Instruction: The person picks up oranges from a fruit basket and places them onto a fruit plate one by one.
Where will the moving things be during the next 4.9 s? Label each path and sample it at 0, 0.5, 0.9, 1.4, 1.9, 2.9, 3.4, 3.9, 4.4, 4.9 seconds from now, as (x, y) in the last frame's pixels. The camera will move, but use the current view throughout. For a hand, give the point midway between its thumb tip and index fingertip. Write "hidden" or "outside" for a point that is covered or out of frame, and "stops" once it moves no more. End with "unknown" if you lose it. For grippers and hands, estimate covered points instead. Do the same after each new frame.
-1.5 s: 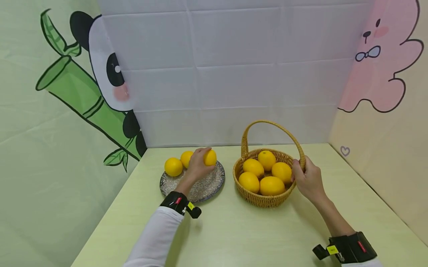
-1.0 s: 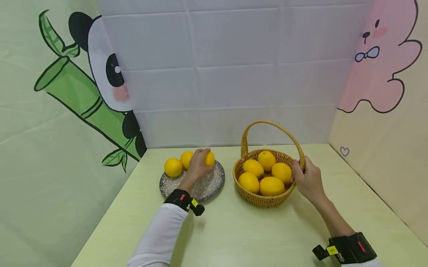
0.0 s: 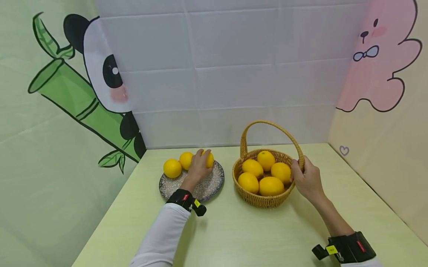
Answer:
left hand: (205, 158) (207, 158) (209, 156) (224, 159) (247, 168) (271, 183) (271, 187) (272, 189) (272, 189) (272, 186)

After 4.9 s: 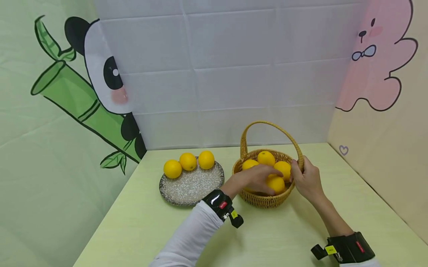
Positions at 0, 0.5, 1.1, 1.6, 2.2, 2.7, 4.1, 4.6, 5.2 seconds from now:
yellow-orange citrus fruit: (274, 185) (268, 173) (256, 165) (237, 165) (214, 167) (207, 168) (211, 170) stops
left hand: (273, 184) (268, 172) (254, 163) (237, 162) (214, 164) (208, 165) (212, 167) stops
right hand: (286, 166) (286, 166) (286, 166) (285, 169) (284, 173) stops

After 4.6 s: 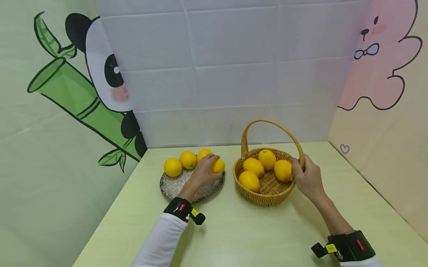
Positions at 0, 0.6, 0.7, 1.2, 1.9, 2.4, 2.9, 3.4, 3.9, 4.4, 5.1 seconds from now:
left hand: (215, 164) (216, 165) (216, 164) (217, 161) (230, 162) (247, 164) (259, 174) (260, 181) (256, 185) stops

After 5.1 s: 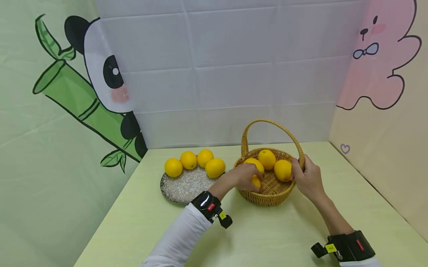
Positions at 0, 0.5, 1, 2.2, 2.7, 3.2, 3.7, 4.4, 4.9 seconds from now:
yellow-orange citrus fruit: (251, 181) (253, 177) (251, 174) (220, 176) (209, 179) (208, 181) (209, 183) stops
left hand: (254, 185) (256, 179) (253, 175) (221, 173) (209, 174) (207, 176) (208, 177) (211, 179) (211, 180)

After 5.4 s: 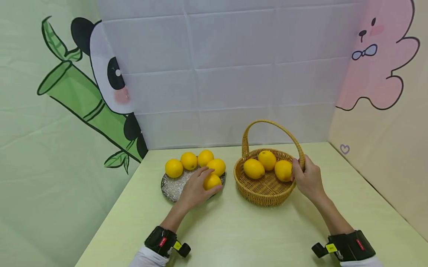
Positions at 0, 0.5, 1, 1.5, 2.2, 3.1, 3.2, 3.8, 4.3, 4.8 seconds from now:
left hand: (212, 178) (218, 174) (236, 168) (255, 164) (263, 162) (260, 171) stops

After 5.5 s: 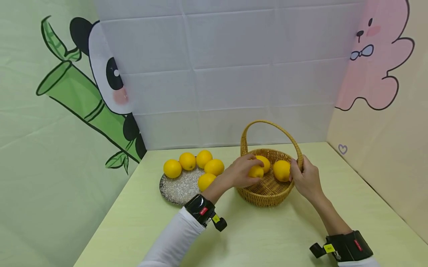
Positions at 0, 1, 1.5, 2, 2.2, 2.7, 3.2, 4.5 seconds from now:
yellow-orange citrus fruit: (254, 172) (240, 173) (222, 173) (204, 175) (198, 177) (193, 186) (191, 191) (189, 192)
left hand: (255, 173) (242, 173) (224, 172) (206, 175) (201, 177) (194, 185) (192, 192) (191, 192)

